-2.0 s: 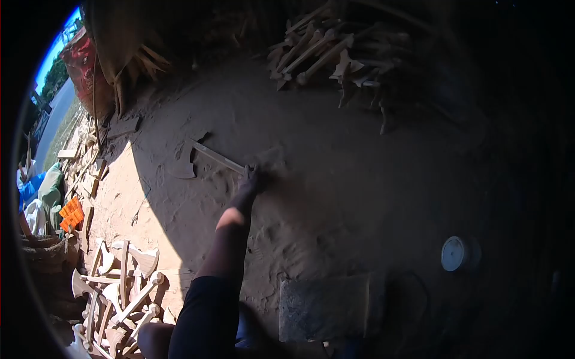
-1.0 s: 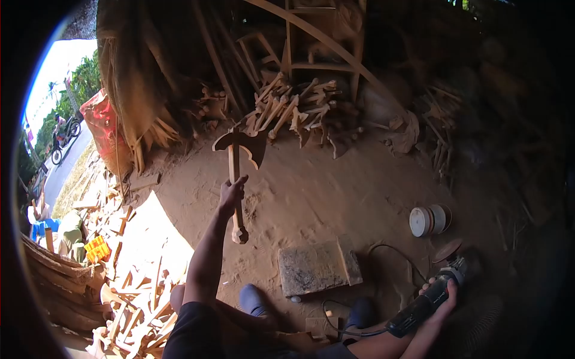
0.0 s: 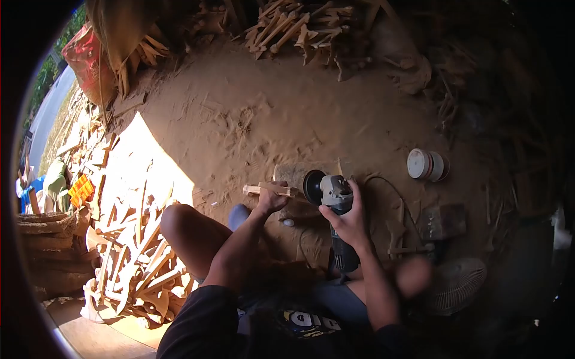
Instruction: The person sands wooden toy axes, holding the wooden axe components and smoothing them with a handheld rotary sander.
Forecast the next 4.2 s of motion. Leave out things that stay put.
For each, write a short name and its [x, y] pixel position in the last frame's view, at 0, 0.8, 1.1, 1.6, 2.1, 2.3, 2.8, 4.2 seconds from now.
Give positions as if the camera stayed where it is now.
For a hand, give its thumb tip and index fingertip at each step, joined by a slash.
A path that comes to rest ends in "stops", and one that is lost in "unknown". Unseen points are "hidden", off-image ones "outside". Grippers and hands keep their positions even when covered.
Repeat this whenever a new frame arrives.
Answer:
handheld rotary sander: [340, 211] [321, 206] [328, 207] [324, 207] [326, 203] [321, 203] [325, 201] [360, 210]
right hand: [322, 208]/[347, 178] [305, 205]/[330, 176] [314, 205]/[339, 179] [309, 206]/[335, 179] [310, 201]/[337, 173] [306, 201]/[331, 174] [309, 200]/[336, 169] [346, 209]/[367, 179]

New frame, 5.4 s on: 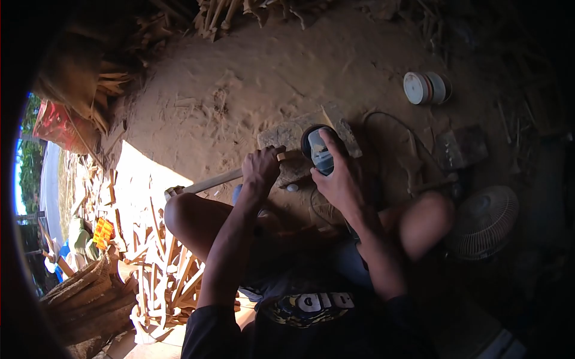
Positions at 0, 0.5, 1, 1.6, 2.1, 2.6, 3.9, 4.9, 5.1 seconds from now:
wooden toy axe: [247, 171] [247, 172] [243, 140] [287, 180] [287, 183] [285, 181] [210, 127] [247, 141] [247, 140]
handheld rotary sander: [327, 166] [327, 166] [365, 158] [358, 162] [306, 170] [300, 157] [377, 151] [338, 164] [339, 158]
left hand: [269, 159]/[282, 149] [268, 158]/[281, 149] [255, 125]/[266, 109] [295, 175]/[295, 174] [294, 176]/[294, 173] [293, 178]/[292, 171] [194, 114]/[202, 106] [231, 112]/[240, 120] [234, 113]/[242, 121]
right hand: [315, 168]/[324, 130] [314, 170]/[323, 131] [350, 159]/[369, 122] [340, 162]/[361, 124] [295, 177]/[301, 137] [287, 161]/[297, 122] [360, 152]/[385, 115] [323, 173]/[337, 128] [324, 172]/[340, 126]

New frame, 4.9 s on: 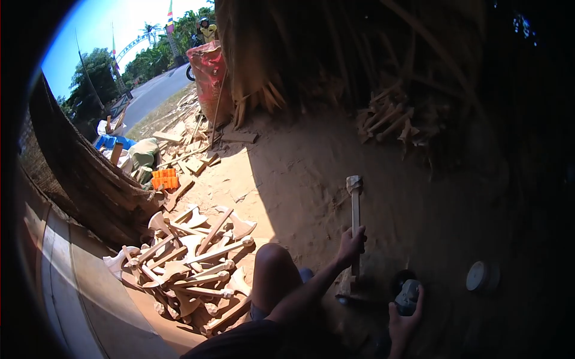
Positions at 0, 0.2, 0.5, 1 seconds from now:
wooden toy axe: [356, 251] [355, 250] [353, 249] [329, 205]
handheld rotary sander: [404, 307] [407, 304] [410, 303] [413, 295]
left hand: [363, 225]/[362, 234] [362, 226]/[361, 235] [358, 225]/[358, 230] [334, 178]/[337, 171]
right hand: [391, 307]/[419, 285] [392, 307]/[422, 284] [407, 298]/[434, 284] [411, 274]/[408, 267]

